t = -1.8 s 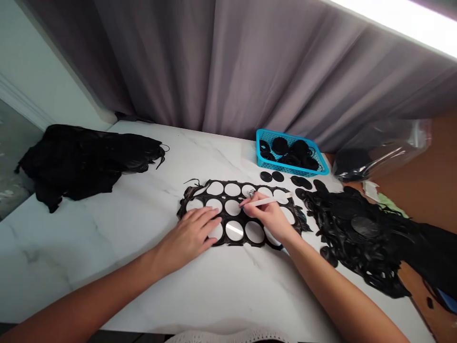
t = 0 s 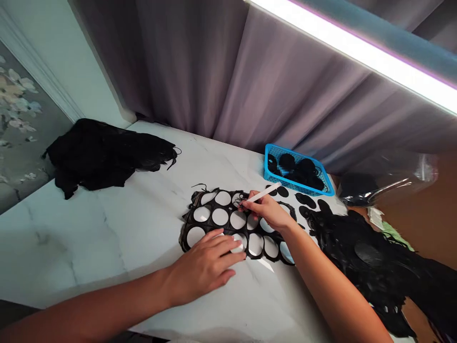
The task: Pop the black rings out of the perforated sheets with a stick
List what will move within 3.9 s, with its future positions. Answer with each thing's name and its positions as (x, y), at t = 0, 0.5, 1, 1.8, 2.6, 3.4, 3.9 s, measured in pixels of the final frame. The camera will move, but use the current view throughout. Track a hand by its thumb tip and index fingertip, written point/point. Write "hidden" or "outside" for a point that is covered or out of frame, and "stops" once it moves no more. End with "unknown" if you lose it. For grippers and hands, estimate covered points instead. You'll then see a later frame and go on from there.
white stick tool: (261, 194) (260, 180) (246, 201) (240, 219) (250, 179) (219, 220) (270, 172)
bunch of thin black rings: (239, 202) (241, 188) (227, 208) (223, 217) (228, 185) (202, 215) (254, 166)
left hand: (232, 269)/(246, 255) (243, 263)/(255, 233) (221, 262)/(224, 238) (219, 264)/(222, 239) (215, 264)/(221, 240) (209, 258)/(208, 239) (204, 255)/(207, 238)
right hand: (242, 203)/(249, 206) (245, 182)/(249, 183) (228, 208)/(236, 210) (224, 224)/(231, 229) (232, 184)/(238, 188) (206, 225)/(211, 230) (250, 172)/(254, 179)

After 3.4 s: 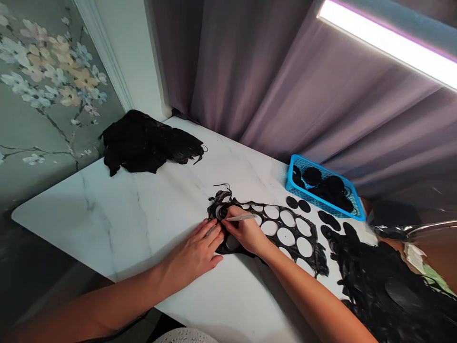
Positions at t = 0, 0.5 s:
white stick tool: (239, 218) (298, 180)
bunch of thin black rings: (223, 211) (281, 172)
right hand: (225, 220)/(230, 227) (276, 177)/(280, 185)

